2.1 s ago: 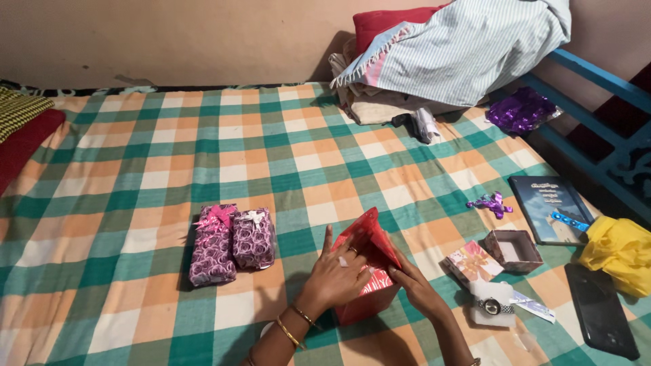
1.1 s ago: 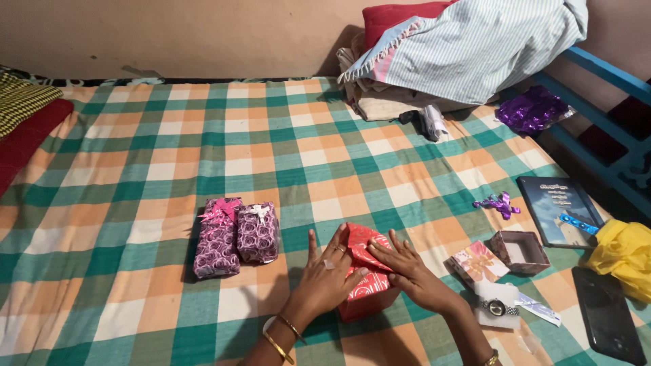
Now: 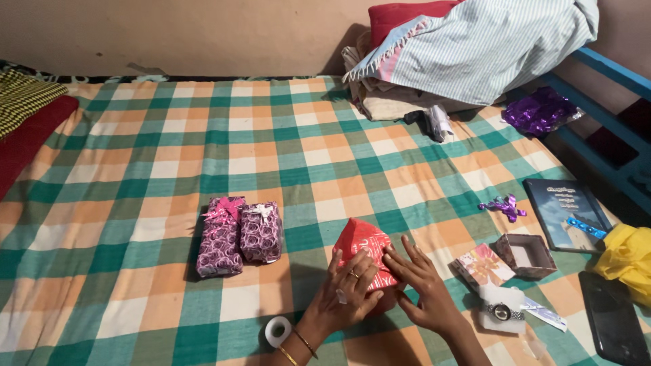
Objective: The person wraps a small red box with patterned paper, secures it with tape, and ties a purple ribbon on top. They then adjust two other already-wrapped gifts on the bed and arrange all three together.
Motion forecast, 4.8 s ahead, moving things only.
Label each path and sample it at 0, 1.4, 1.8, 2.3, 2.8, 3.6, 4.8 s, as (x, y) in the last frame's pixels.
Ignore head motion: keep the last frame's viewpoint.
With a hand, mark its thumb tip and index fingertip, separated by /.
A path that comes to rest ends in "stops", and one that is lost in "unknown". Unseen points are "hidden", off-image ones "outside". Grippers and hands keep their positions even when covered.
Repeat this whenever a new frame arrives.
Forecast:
left hand: (381, 294)/(376, 264) (378, 289)/(360, 261) (375, 291)/(359, 256) (368, 297)/(366, 265) (374, 300)/(370, 266) (373, 298)/(371, 263) (377, 299)/(376, 265)
right hand: (403, 297)/(384, 255) (402, 295)/(384, 259) (406, 294)/(393, 253) (400, 255)/(397, 234) (357, 218)/(354, 222) (357, 210)/(366, 213) (356, 218)/(362, 216)

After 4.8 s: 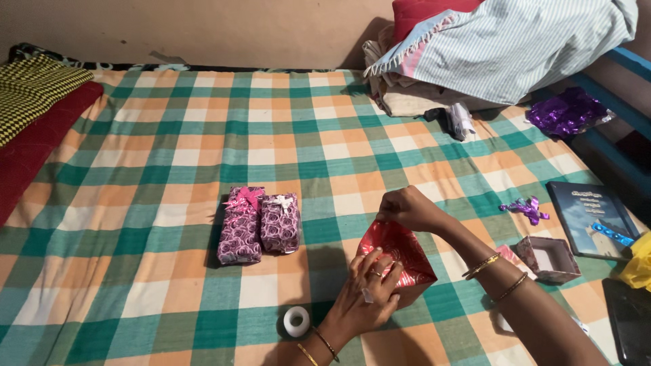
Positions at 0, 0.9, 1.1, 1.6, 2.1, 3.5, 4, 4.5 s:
box in red patterned wrapping paper: (399, 264) (392, 271) (391, 272) (389, 281) (387, 285) (389, 277) (394, 275) (395, 276)
left hand: (399, 299)/(399, 264) (379, 256)/(375, 251) (379, 258)/(366, 245) (368, 268)/(362, 252) (376, 268)/(379, 253) (389, 286)/(396, 272) (389, 285)/(395, 271) (392, 308)/(395, 269)
right hand: (379, 216)/(384, 214) (375, 220)/(380, 217) (377, 222)/(381, 219) (390, 249)/(388, 249) (396, 273)/(390, 270) (411, 262)/(402, 233) (433, 255)/(422, 232) (404, 306)/(416, 236)

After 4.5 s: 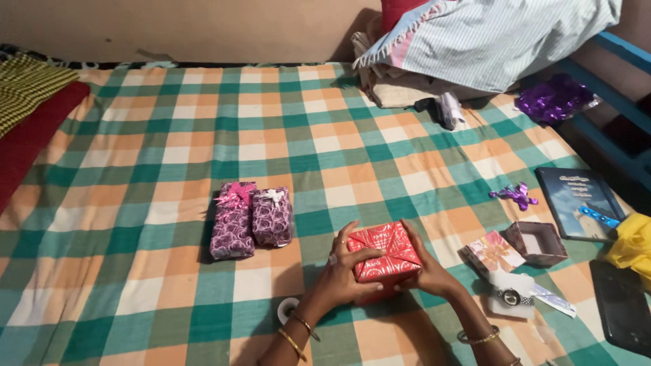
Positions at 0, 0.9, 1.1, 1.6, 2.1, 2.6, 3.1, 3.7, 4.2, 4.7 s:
box in red patterned wrapping paper: (384, 259) (370, 232) (370, 237) (365, 235) (368, 240) (366, 235) (363, 227) stops
white tape roll: (288, 309) hidden hidden hidden hidden (412, 248) (392, 239) (392, 246) (396, 248) (393, 253)
left hand: (381, 290)/(383, 253) (355, 256)/(367, 229) (349, 250)/(370, 230) (354, 256)/(364, 229) (355, 256)/(369, 239) (367, 243)/(366, 231) (374, 257)/(373, 235) (386, 267)/(385, 243) (378, 249)/(382, 234) (385, 258)/(389, 241)
right hand: (394, 289)/(403, 220) (395, 245)/(404, 210) (386, 244)/(388, 230) (395, 280)/(394, 273) (299, 335)/(292, 317) (403, 264)/(409, 251) (392, 249)/(396, 244) (396, 254)/(394, 244) (403, 266)/(397, 259) (411, 257)/(398, 248)

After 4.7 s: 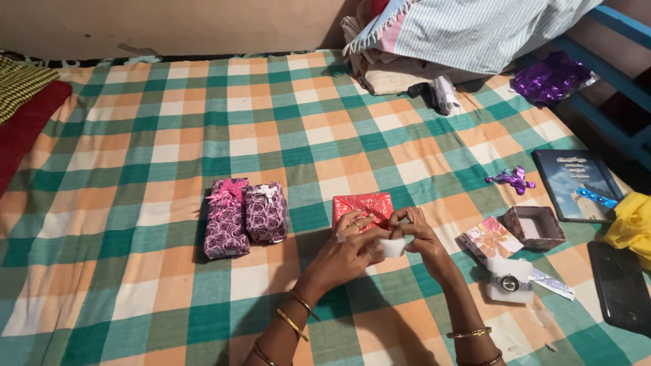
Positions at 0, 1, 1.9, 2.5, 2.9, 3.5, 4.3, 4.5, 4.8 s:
white tape roll: (392, 246) (381, 230) (378, 232) (375, 233) (376, 235) (376, 242) (295, 263) (293, 272) (293, 272)
left hand: (383, 251)/(387, 234) (376, 241)/(382, 227) (386, 245)/(380, 230) (378, 246)/(382, 230) (377, 254)/(383, 238) (379, 256)/(381, 241) (305, 265)/(298, 259) (310, 265)/(296, 254) (356, 235)/(354, 202)
right hand: (410, 250)/(397, 241) (391, 245)/(397, 236) (393, 242)/(406, 223) (393, 241)/(397, 240) (420, 211)/(431, 188) (393, 249)/(395, 186) (379, 241)/(392, 177) (377, 242)/(392, 178) (378, 244)/(390, 185)

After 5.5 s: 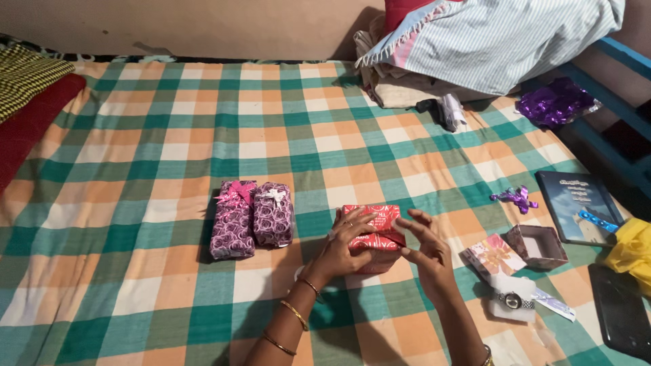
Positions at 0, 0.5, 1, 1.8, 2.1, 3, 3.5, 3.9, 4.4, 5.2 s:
left hand: (368, 253)/(375, 232) (377, 240)/(378, 228) (378, 244)/(377, 232) (367, 240)/(364, 217) (365, 236)/(364, 217) (369, 233)/(368, 221) (366, 235)/(373, 225) (367, 238)/(376, 227) (363, 235)/(365, 214) (380, 253)/(375, 218)
right hand: (403, 254)/(399, 224) (396, 241)/(372, 230) (398, 241)/(386, 225) (394, 240)/(378, 224) (393, 241)/(379, 223) (394, 246)/(379, 226) (394, 247)/(381, 225) (407, 249)/(404, 222) (411, 246)/(412, 219) (408, 250)/(413, 221)

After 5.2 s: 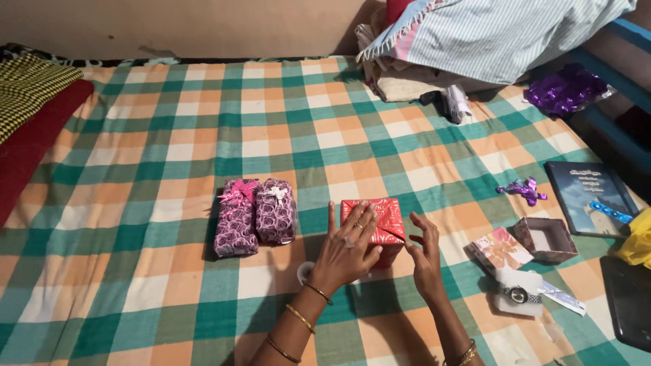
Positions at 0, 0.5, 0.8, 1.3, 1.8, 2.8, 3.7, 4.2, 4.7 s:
box in red patterned wrapping paper: (373, 232) (372, 233) (372, 230) (371, 229) (382, 233) (387, 241) (380, 241) (389, 236) (391, 238)
small purple ribbon bow: (523, 190) (523, 190) (523, 190) (523, 190) (523, 190) (523, 190) (511, 189) (425, 217) (425, 227)
left hand: (379, 248)/(374, 214) (376, 245)/(372, 223) (368, 251)/(349, 212) (354, 254)/(339, 223) (344, 229)/(348, 219) (359, 254)/(346, 233) (391, 285)/(371, 250) (393, 278)/(363, 241) (393, 281)/(355, 238)
right hand: (408, 244)/(413, 215) (414, 246)/(420, 217) (401, 258)/(417, 219) (382, 260)/(398, 206) (402, 228)/(409, 221) (432, 226)/(434, 213) (482, 206)/(498, 184) (441, 270)/(433, 244) (436, 230)/(446, 223)

